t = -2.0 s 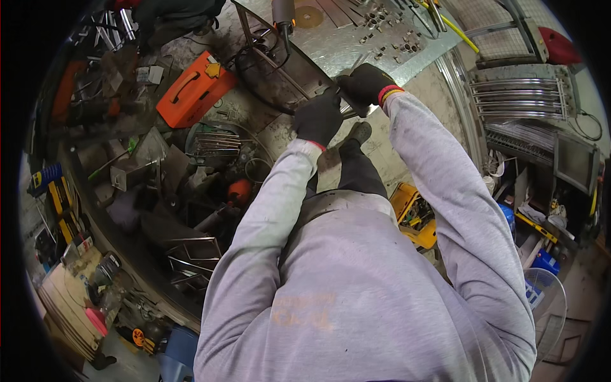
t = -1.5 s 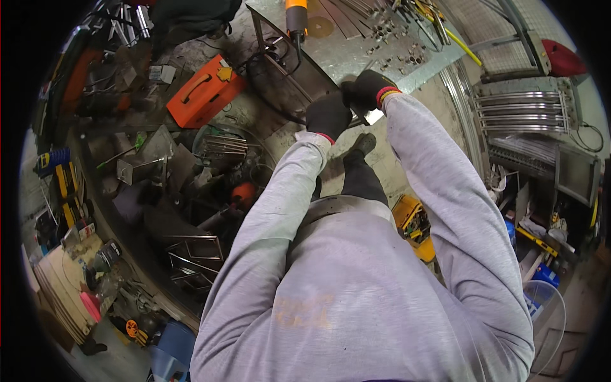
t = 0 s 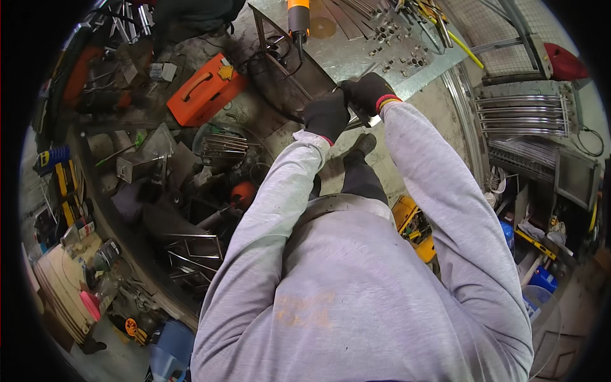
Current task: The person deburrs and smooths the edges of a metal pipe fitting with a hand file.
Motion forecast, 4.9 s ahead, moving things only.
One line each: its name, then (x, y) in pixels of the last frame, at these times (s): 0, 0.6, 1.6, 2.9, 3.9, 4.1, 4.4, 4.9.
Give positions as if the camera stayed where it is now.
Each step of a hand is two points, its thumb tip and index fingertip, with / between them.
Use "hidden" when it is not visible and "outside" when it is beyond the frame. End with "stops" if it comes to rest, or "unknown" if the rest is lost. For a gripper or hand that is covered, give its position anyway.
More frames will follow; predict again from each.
metal hand file: (337, 90) (251, 148) (269, 142) (335, 63) (322, 65) (319, 64) (332, 60) (346, 63)
small steel pipe fitting: hidden (363, 110) (384, 131) (415, 76) hidden hidden hidden hidden
left hand: (343, 105)/(338, 104) (262, 170)/(262, 172) (273, 173)/(272, 161) (343, 73)/(345, 79) (325, 77)/(333, 82) (323, 76)/(330, 81) (339, 72)/(342, 78) (351, 74)/(353, 81)
right hand: (345, 88)/(357, 98) (367, 103)/(364, 119) (390, 124)/(379, 140) (415, 81)/(419, 82) (405, 53)/(404, 41) (381, 42)/(377, 37) (381, 39)/(381, 38) (382, 90)/(382, 83)

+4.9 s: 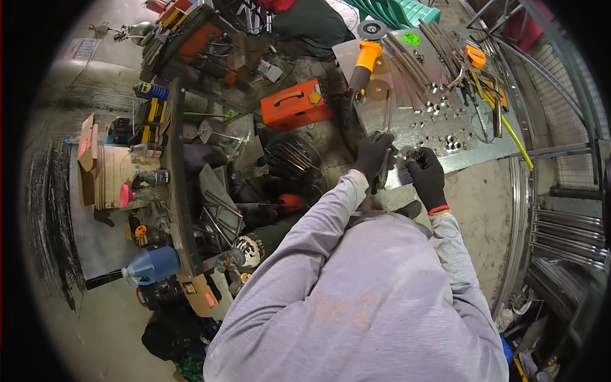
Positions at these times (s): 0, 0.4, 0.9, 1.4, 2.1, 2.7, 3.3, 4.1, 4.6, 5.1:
metal hand file: (389, 126) (372, 155) (345, 158) (318, 161) (342, 113) (343, 113) (333, 105) (345, 109) (336, 110) (335, 113)
small steel pipe fitting: (413, 155) (402, 165) hidden hidden hidden hidden hidden hidden hidden hidden
left hand: (389, 137)/(391, 143) (364, 174)/(369, 172) (336, 178)/(345, 177) (320, 170)/(325, 173) (353, 120)/(356, 122) (355, 113)/(360, 117) (348, 111)/(348, 105) (355, 115)/(355, 111) (354, 117)/(355, 113) (349, 116)/(350, 115)
right hand: (412, 160)/(415, 153) (407, 164)/(406, 160) (390, 159)/(393, 153) stops

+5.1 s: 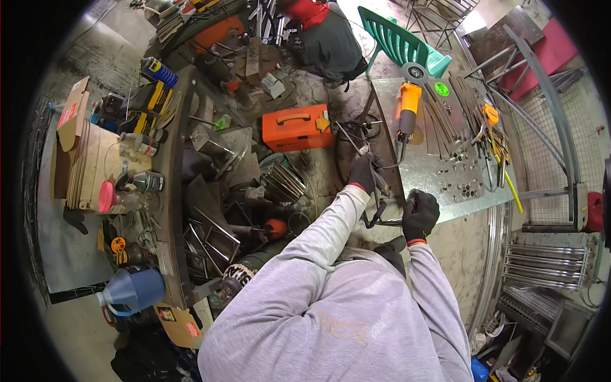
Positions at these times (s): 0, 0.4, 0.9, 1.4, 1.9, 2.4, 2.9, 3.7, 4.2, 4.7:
metal hand file: (355, 146) (365, 140) (371, 137) (365, 135) (365, 141) (363, 144) (361, 150) (349, 169) (349, 181) (368, 186)
left hand: (369, 152)/(369, 151) (379, 150)/(382, 150) (386, 151)/(388, 144) (380, 152)/(382, 150) (380, 156)/(381, 154) (378, 157)/(380, 156) (375, 161)/(378, 161) (362, 176)/(363, 179) (360, 200)/(364, 198) (355, 208)/(359, 204)

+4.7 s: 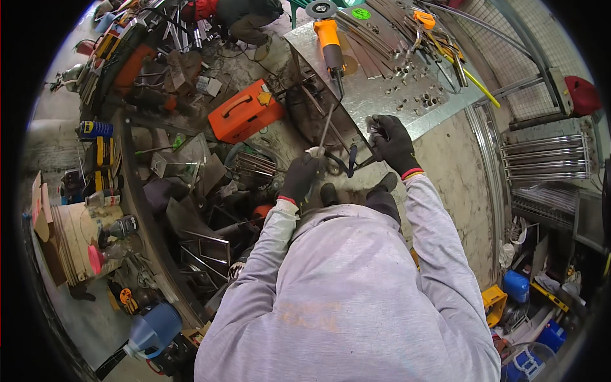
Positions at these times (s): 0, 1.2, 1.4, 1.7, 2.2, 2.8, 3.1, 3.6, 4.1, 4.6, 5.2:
metal hand file: (324, 137) (346, 156) stops
left hand: (320, 163)/(323, 157) (334, 174)/(333, 178) (329, 177)/(328, 174) (329, 175)/(327, 178) (328, 175)/(328, 174) (329, 177)/(329, 175) stops

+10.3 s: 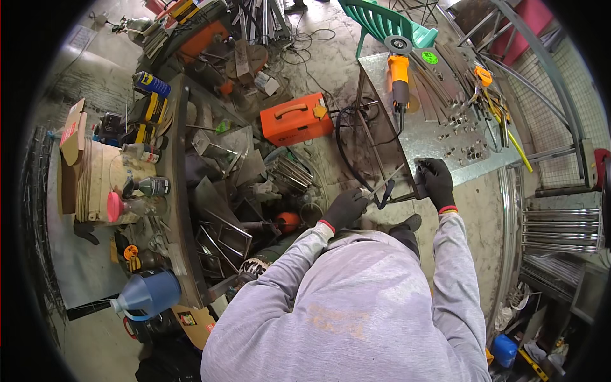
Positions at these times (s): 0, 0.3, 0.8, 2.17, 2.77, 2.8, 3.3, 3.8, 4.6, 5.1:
metal hand file: (383, 184) (381, 183) (380, 188) (398, 185) (399, 186) (401, 183) (403, 185) (402, 177) (406, 179) (410, 177)
left hand: (367, 201)/(366, 201) (365, 200)/(365, 199) (366, 205)/(363, 206) (384, 196)/(383, 194) (390, 203)/(389, 197) (391, 196)/(390, 191) (397, 195)/(392, 194) (396, 185)/(393, 183) (400, 187)/(395, 190) (403, 187)/(400, 183)
right hand: (423, 169)/(421, 160) (424, 170)/(422, 161) (423, 172)/(421, 165) (421, 173)/(426, 181) (416, 173)/(422, 178) (415, 173)/(421, 177) (415, 172)/(415, 175) (415, 176)/(414, 172) (414, 173)/(419, 175) (415, 176)/(419, 178)

